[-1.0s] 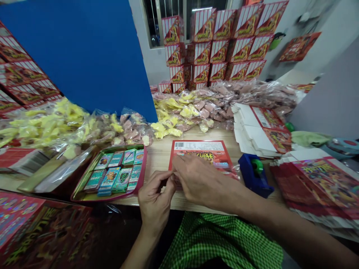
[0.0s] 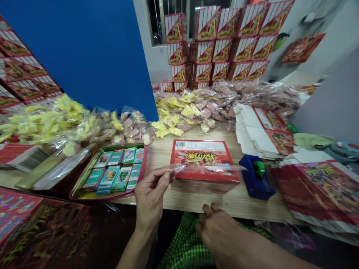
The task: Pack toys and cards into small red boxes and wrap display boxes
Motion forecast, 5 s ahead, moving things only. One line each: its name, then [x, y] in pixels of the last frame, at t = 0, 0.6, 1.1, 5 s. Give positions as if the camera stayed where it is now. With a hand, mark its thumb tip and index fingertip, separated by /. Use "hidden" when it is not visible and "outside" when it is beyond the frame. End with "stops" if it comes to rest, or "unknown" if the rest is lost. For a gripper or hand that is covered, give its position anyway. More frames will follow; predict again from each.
left hand: [170, 172]/[169, 171] [173, 178]/[177, 176] [173, 178]/[177, 177] [180, 151]/[177, 151]
right hand: [207, 242]/[204, 250] [182, 177]/[176, 181] [182, 169]/[181, 174] [272, 243]/[260, 236]

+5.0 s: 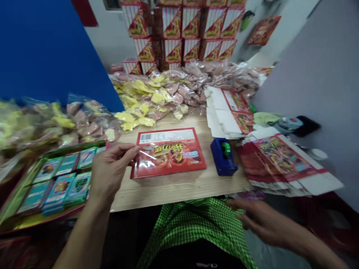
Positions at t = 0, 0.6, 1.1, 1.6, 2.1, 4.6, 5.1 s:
red display box in clear wrap: [169, 155] [169, 155] [169, 158] [171, 156] [171, 154] [168, 157] [164, 134]
left hand: [142, 148]/[140, 148] [139, 150]/[135, 148] [138, 149]/[137, 149] [142, 148]/[142, 150] [145, 148]/[144, 151] [155, 167]/[135, 147] [140, 123]/[143, 127]
right hand: [235, 216]/[228, 211] [191, 142]/[193, 135] [194, 144]/[200, 150] [195, 142]/[201, 147] [193, 142]/[200, 147] [195, 163]/[188, 154] [181, 118]/[178, 129]

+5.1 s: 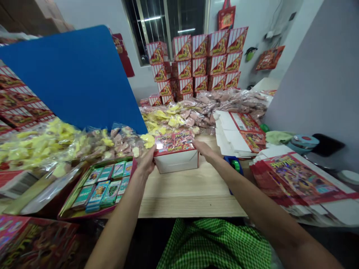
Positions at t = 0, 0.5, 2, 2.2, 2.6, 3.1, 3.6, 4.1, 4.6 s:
red display box in clear wrap: [176, 151] [175, 164] [169, 167] [168, 165] [170, 166] [174, 166] [178, 164] [175, 167] [175, 167]
right hand: [190, 138]/[188, 147] [205, 152]/[194, 158] [192, 146]/[197, 149] [195, 150]/[199, 152] [199, 163]/[199, 162] [204, 164]/[209, 172] [197, 162]/[210, 165] [212, 155]/[213, 158] [196, 156]/[191, 151]

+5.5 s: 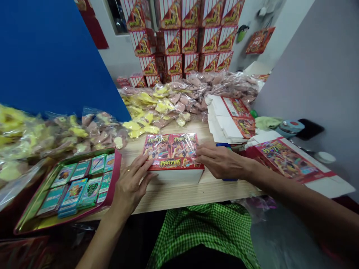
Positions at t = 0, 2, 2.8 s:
left hand: [152, 173]/[154, 159] [163, 148]/[164, 140] [154, 154]/[152, 144]
right hand: [203, 161]/[196, 167] [177, 138]/[178, 128] [203, 127]/[188, 132]

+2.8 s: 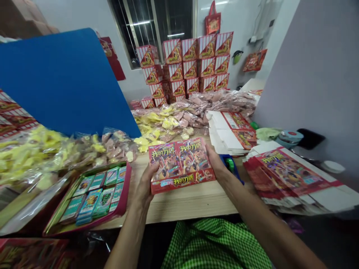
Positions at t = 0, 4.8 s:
small red printed carton with white flaps: [289, 171] [274, 159]
left hand: [160, 164]/[159, 156] [234, 187]/[220, 171]
right hand: [202, 140]/[190, 145] [276, 175]/[270, 156]

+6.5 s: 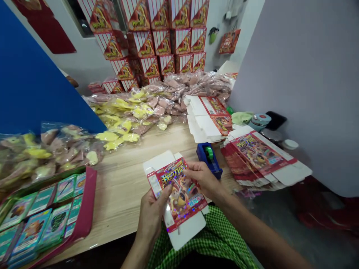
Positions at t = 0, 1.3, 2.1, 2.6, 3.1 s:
small red printed carton with white flaps: [177, 196] hidden [175, 212] [173, 237] [173, 250]

